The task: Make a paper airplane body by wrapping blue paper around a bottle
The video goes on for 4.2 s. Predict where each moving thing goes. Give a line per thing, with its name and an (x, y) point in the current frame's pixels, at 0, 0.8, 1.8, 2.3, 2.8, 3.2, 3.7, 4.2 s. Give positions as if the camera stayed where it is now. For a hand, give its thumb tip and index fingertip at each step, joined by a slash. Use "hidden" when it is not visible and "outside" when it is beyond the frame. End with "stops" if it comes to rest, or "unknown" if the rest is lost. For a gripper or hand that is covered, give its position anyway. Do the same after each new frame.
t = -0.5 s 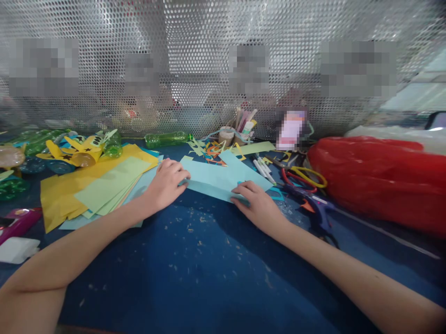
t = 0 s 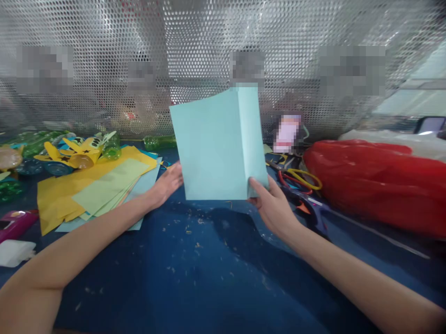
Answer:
light blue paper sheet: (220, 146) (210, 175) (205, 176) (205, 177) (204, 177) (210, 181) (212, 174) (207, 158)
red and yellow handled scissors: (294, 176) (294, 176) (293, 176) (294, 176) (284, 163) (268, 143) (266, 141) (264, 146)
right hand: (250, 177)/(248, 169) (243, 182)/(245, 190) (290, 166)/(296, 169) (294, 178)/(298, 178) unknown

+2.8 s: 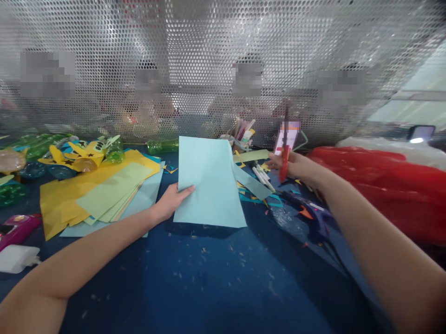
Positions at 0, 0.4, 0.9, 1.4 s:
light blue paper sheet: (208, 182) (214, 186) (216, 179) (211, 163)
red and yellow handled scissors: (287, 169) (274, 150) (271, 148) (269, 153)
left hand: (195, 187)/(196, 186) (197, 188)/(198, 188) (195, 185)/(196, 187) (190, 172)/(191, 171)

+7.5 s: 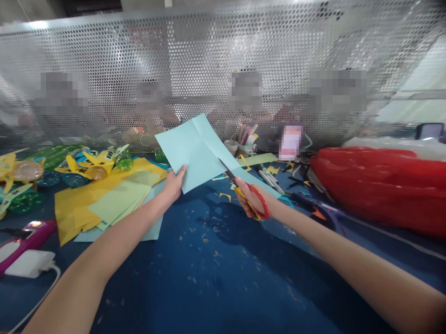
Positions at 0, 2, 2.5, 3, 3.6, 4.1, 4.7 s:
light blue paper sheet: (197, 153) (203, 153) (203, 152) (202, 153) (202, 153) (204, 158) (210, 157)
left hand: (185, 165)/(185, 165) (190, 167)/(192, 165) (190, 166)/(192, 165) (189, 166)/(191, 165) (191, 166)/(191, 166) (192, 167)/(192, 167) (195, 170)/(196, 168)

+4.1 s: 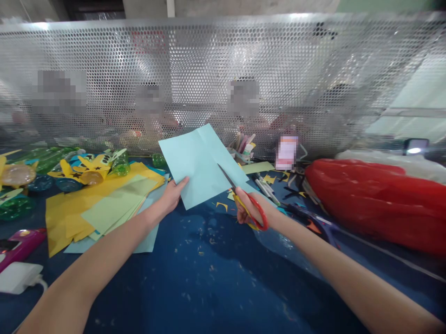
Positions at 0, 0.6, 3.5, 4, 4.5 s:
left hand: (189, 176)/(189, 175) (193, 179)/(194, 177) (197, 182)/(197, 180) stops

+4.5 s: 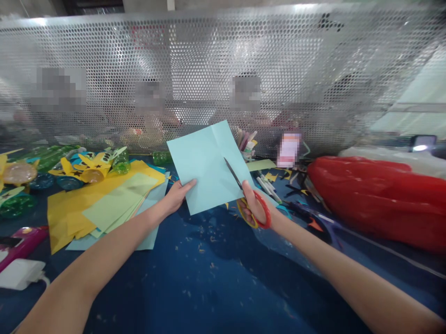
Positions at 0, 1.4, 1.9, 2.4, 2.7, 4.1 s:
light blue paper sheet: (209, 167) (210, 170) (212, 172) (213, 174) stops
left hand: (197, 179)/(198, 178) (198, 180)/(198, 178) (201, 184)/(202, 179) (202, 185)/(203, 181) stops

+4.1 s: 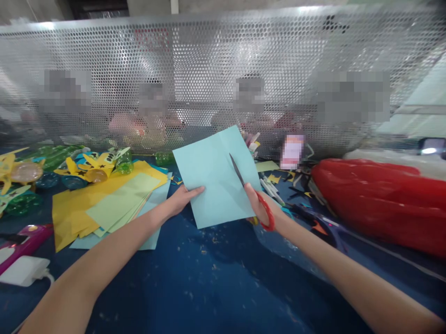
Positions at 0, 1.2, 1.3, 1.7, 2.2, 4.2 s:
right hand: (242, 182)/(249, 209) (243, 180)/(253, 205) (242, 180)/(251, 205) (242, 181)/(247, 205) (242, 182)/(238, 198) (242, 181)/(235, 195)

